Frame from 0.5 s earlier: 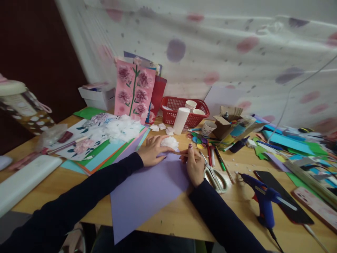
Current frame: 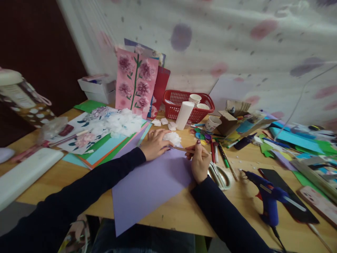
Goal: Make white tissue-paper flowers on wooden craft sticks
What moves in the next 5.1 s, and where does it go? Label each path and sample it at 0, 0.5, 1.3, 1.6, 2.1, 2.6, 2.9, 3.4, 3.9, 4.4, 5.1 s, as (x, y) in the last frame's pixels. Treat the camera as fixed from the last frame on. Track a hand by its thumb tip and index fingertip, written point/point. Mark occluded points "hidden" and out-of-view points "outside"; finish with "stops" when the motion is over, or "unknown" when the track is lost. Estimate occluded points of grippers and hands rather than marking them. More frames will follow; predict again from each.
wooden craft stick: (187, 150) (192, 151) (181, 148) (179, 149) (179, 151) (186, 155) (189, 150) (184, 147) (185, 146) (183, 156) (183, 155)
small white tissue square: hidden hidden hidden hidden hidden hidden hidden hidden (140, 112) (166, 151) (167, 152)
left hand: (168, 148)/(172, 146) (167, 143)/(168, 144) (166, 154)/(166, 135) (166, 156)/(164, 130) (166, 155)/(161, 129) (166, 155)/(161, 131) (158, 142)/(155, 130) (141, 118)/(141, 113) (142, 113)/(144, 113) (165, 150)/(165, 144) (167, 153)/(165, 145)
right hand: (199, 141)/(187, 150) (205, 142)/(192, 150) (189, 143)/(183, 151) (184, 145)/(181, 154) (180, 151)/(178, 158) (198, 149)/(185, 156) (200, 144)/(188, 149) (195, 145)/(184, 150) (195, 145)/(184, 150) (195, 145)/(183, 156) (195, 145)/(185, 155)

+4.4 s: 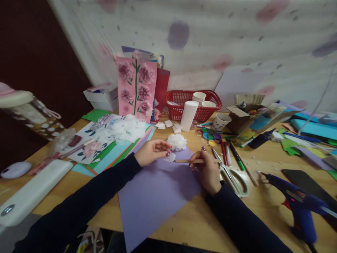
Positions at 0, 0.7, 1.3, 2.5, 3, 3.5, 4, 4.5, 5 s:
wooden craft stick: (190, 161) (190, 160) (191, 158) (188, 162) (196, 160) (192, 162) (191, 160) (193, 155) (190, 149)
small white tissue square: (171, 157) (173, 157) (173, 156) (175, 160) (174, 157) (174, 163) (173, 160) (169, 152) (175, 146)
left hand: (170, 156)/(170, 149) (173, 159)/(171, 149) (171, 156)/(169, 147) (176, 160)/(176, 150) (174, 159)/(173, 148) (174, 165)/(173, 150) (173, 160)/(171, 147) (169, 154)/(166, 140) (173, 148)/(174, 137)
right hand: (202, 148)/(191, 160) (202, 148)/(193, 160) (204, 147)/(194, 159) (197, 150)/(190, 162) (210, 147)/(203, 160) (203, 148)/(197, 163) (204, 148)/(196, 161) (204, 143)/(193, 154) (197, 144)/(191, 153)

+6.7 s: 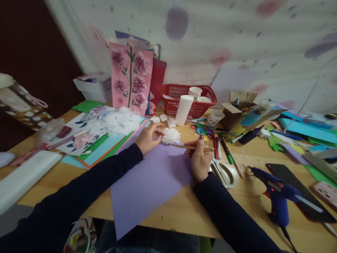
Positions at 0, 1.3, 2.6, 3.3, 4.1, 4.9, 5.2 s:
wooden craft stick: (192, 148) (192, 150) (203, 142) (200, 143) (182, 151) (191, 151) (188, 158)
small white tissue square: hidden hidden hidden (131, 123) (163, 148) stops
left hand: (160, 137)/(164, 127) (170, 150)/(170, 149) (129, 127)/(135, 131) (131, 123)/(130, 124) (164, 151)/(163, 147) (163, 151)/(162, 147) (164, 155)/(163, 145)
right hand: (203, 136)/(186, 146) (206, 138)/(190, 148) (215, 130)/(203, 141) (210, 131)/(202, 142) (189, 141)/(178, 149) (198, 137)/(187, 150) (202, 136)/(189, 155)

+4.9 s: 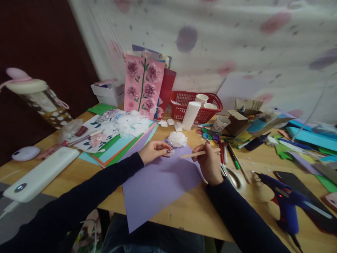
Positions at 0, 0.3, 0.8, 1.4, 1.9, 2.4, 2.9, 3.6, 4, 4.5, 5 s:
wooden craft stick: (199, 153) (196, 160) (185, 146) (185, 154) (185, 155) (187, 154) (190, 155) (189, 155) (193, 151) stops
small white tissue square: (171, 151) (171, 150) (171, 146) (172, 152) (170, 153) (173, 159) (172, 157) (170, 158) (168, 151) (174, 147) hidden
left hand: (172, 152)/(171, 149) (173, 157)/(172, 147) (173, 152)/(170, 150) (173, 152)/(172, 150) (172, 158)/(171, 153) (172, 160)/(175, 158) (171, 159)/(173, 148) (172, 156)/(174, 149) (169, 154)/(168, 142) (171, 147)/(177, 136) (174, 146)/(179, 139)
right hand: (206, 140)/(195, 152) (210, 140)/(197, 157) (197, 144)/(187, 147) (195, 147)/(183, 153) (196, 147)/(185, 154) (196, 146)/(186, 154) (202, 144)/(193, 153) (198, 145)/(188, 154) (206, 143)/(194, 150) (198, 146)/(190, 152) (200, 145)/(191, 151)

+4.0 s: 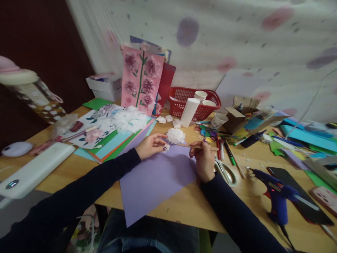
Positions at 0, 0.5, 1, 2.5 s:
small white tissue square: (166, 147) (172, 143) hidden hidden
left hand: (167, 150)/(167, 138) (170, 143)/(176, 132) (172, 143)/(178, 135) (171, 152)/(170, 129)
right hand: (204, 139)/(192, 146) (196, 142)/(188, 149) (199, 141)/(190, 147) (188, 142)/(185, 146)

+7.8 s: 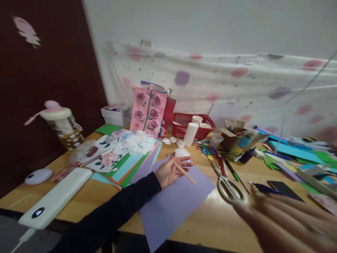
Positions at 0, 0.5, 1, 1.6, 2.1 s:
wooden craft stick: (185, 173) (189, 153) (191, 155) (192, 157) (189, 162)
small white tissue square: hidden hidden hidden (151, 133) (160, 169)
left hand: (176, 151)/(190, 159) (167, 151)/(169, 154) (144, 137)/(139, 136) (153, 134)/(152, 134) (155, 142)/(154, 142)

